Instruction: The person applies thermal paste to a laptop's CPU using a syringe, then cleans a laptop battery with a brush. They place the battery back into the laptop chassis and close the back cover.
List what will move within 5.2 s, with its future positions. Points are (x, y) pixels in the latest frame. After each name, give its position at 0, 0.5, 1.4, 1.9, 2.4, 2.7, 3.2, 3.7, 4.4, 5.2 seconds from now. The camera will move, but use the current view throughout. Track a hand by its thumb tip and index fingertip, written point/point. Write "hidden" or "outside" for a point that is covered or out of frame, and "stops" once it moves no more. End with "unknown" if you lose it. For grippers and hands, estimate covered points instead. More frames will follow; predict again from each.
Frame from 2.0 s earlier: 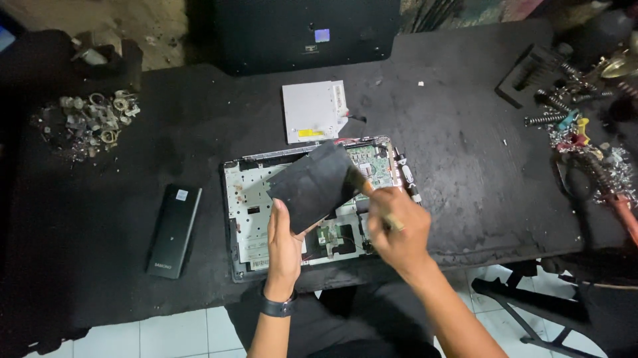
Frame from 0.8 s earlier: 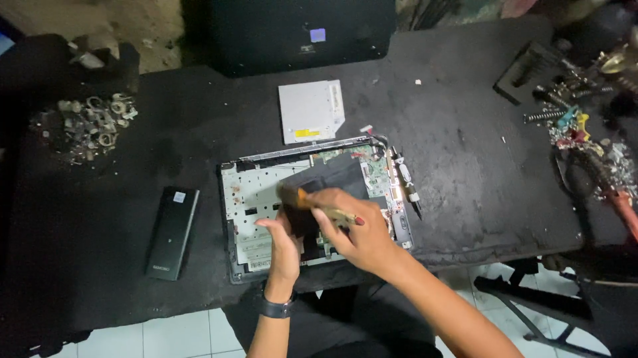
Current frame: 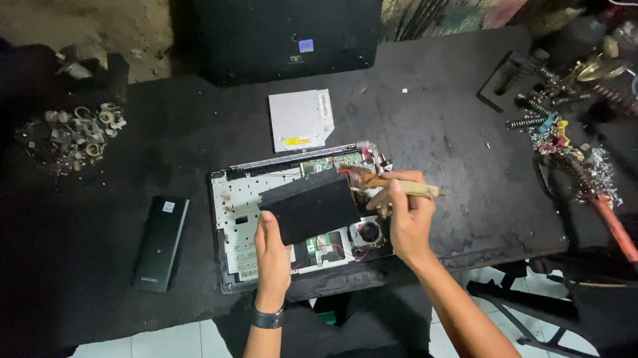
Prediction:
black laptop battery: (310, 206) (296, 206) (309, 242) (307, 259) (322, 262) (323, 258) (322, 269) (301, 274) (314, 243) (318, 254)
wooden-handled brush: (391, 184) (414, 204) (397, 241) (387, 264) (378, 263) (355, 270) (397, 234) (407, 235) (379, 283) (348, 275)
left hand: (266, 218)/(261, 212) (244, 219)/(263, 199) (269, 281)/(303, 226) (237, 273)/(303, 211) (268, 274)/(326, 216) (285, 272)/(341, 242) (321, 287)/(303, 283) (242, 276)/(293, 230) (255, 250)/(293, 203) (266, 270)/(323, 216)
right hand: (395, 182)/(384, 179) (409, 191)/(404, 209) (343, 315)/(332, 311) (384, 259)/(376, 263) (366, 263)/(364, 269) (360, 259)/(359, 265) (389, 223)/(390, 233) (406, 219)/(402, 235) (387, 274)/(386, 279) (345, 263)/(347, 270)

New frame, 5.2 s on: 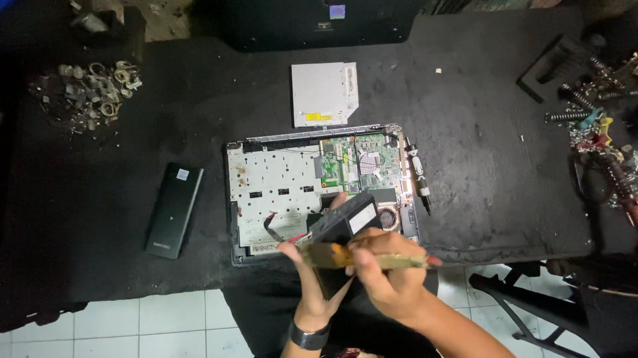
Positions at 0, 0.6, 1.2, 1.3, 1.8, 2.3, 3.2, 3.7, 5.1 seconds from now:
black laptop battery: (337, 235) (331, 245) (326, 251) (320, 247) (313, 241) (309, 217) (318, 242) (279, 295) (275, 204)
wooden-handled brush: (369, 260) (380, 243) (394, 237) (421, 214) (433, 219) (391, 281) (363, 226) (454, 163) (439, 168)
left hand: (282, 246)/(344, 196) (336, 269)/(288, 245) (281, 249)/(326, 222) (267, 247)/(318, 196) (244, 233)/(288, 193) (245, 232)/(281, 182) (245, 241)/(312, 210) (197, 270)/(276, 239) (237, 219)/(228, 194)
right hand: (366, 247)/(367, 254) (378, 227)/(375, 242) (396, 229)/(394, 234) (420, 203)/(416, 212) (439, 205)/(430, 223) (398, 284)/(393, 282) (360, 217)/(361, 225) (437, 150)/(469, 147) (302, 201)/(318, 177)

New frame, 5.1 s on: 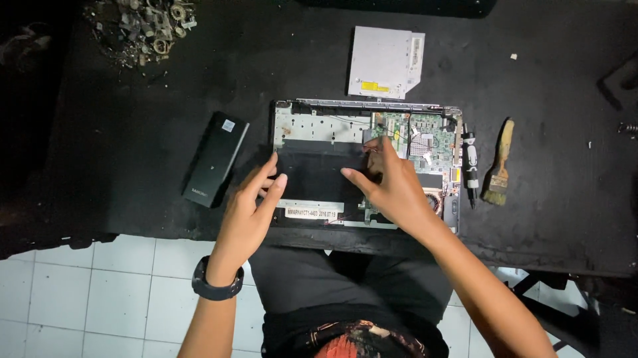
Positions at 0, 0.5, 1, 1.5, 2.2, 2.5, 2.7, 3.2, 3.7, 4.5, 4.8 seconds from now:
left hand: (285, 182)/(276, 155) (294, 185)/(277, 163) (299, 201)/(276, 162) (299, 204)/(279, 162) (302, 207)/(284, 166) (339, 229)/(340, 187) (340, 233)/(342, 189) (340, 232)/(342, 189) (340, 230)/(342, 189) (354, 199)/(356, 173) (365, 180)/(369, 162)
right hand: (348, 174)/(367, 152) (346, 185)/(371, 162) (346, 186)/(372, 168) (344, 184)/(368, 163) (351, 191)/(372, 172) (351, 189)/(373, 171) (353, 177)/(367, 150) (390, 150)/(393, 147) (397, 148)/(391, 143) (387, 177)/(386, 161) (377, 170)/(384, 163)

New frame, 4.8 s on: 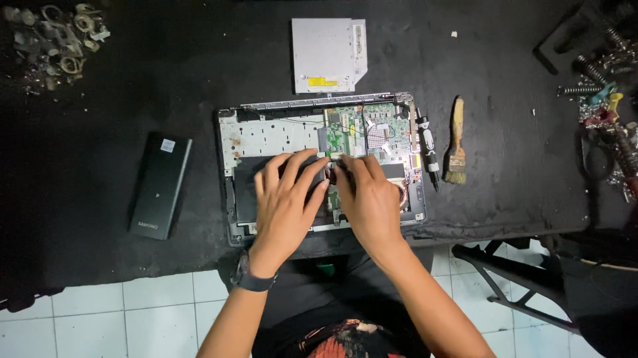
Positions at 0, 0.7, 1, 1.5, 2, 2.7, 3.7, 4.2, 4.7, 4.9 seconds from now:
left hand: (326, 184)/(328, 164) (325, 183)/(327, 164) (325, 183)/(327, 164) (324, 183)/(327, 164) (324, 183)/(328, 164) (326, 160)/(325, 158) (329, 159)/(329, 159) (327, 158)/(327, 156) (326, 166)/(325, 158) (318, 214)/(309, 168)
right hand: (338, 171)/(344, 161) (342, 170)/(342, 164) (343, 169)/(343, 164) (341, 169)/(343, 164) (341, 167)/(343, 162) (350, 155)/(348, 156) (352, 155)/(350, 159) (352, 156)/(348, 160) (365, 170)/(358, 164) (403, 251)/(394, 247)

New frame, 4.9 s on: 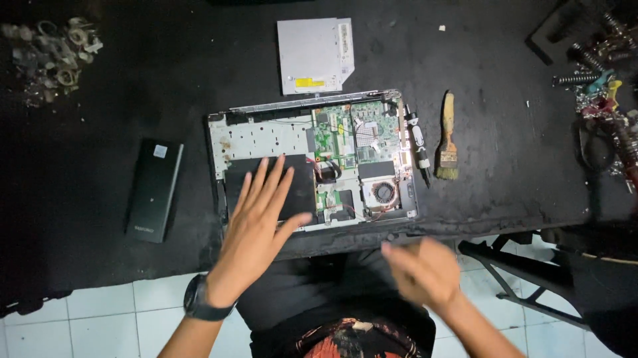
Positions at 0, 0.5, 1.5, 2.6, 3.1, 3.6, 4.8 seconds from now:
black laptop back cover: hidden outside outside outside outside hidden (381, 125)
left hand: (306, 213)/(295, 167) (314, 238)/(298, 174) (313, 239)/(297, 178) (320, 240)/(306, 181) (317, 237)/(305, 185) (311, 243)/(298, 192) (242, 280)/(251, 265)
right hand: (394, 248)/(383, 244) (381, 277)/(377, 272) (381, 275)/(378, 270) (388, 274)/(391, 278) outside unknown

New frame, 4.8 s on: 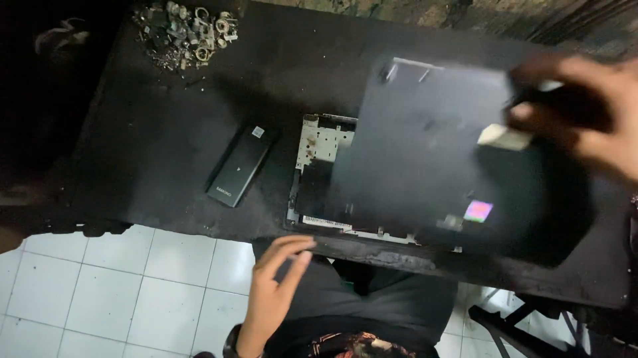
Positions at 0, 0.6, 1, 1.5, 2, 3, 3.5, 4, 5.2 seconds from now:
black laptop back cover: (459, 159) (379, 180) (378, 180) (382, 182) (381, 181) (384, 183) (373, 213) (362, 221) (365, 232)
laptop chassis: (379, 184) (379, 184) (379, 184) (379, 184) (379, 184) (376, 184) (369, 214) (360, 221) (362, 233)
left hand: (306, 256)/(315, 246) (281, 238)/(283, 214) (287, 242)/(280, 211) (298, 251)/(286, 216) (289, 233)/(278, 206) (298, 234)/(268, 203) (289, 265)/(263, 241) (266, 254)/(279, 267) (280, 258)/(279, 251)
right hand: (516, 118)/(517, 81) (400, 139)/(391, 119) (394, 142)/(389, 121) (392, 145)/(394, 121) (473, 238)/(479, 233) (465, 245)/(462, 241) (459, 277)/(456, 274) (452, 288)/(444, 299) (458, 285)/(454, 308)

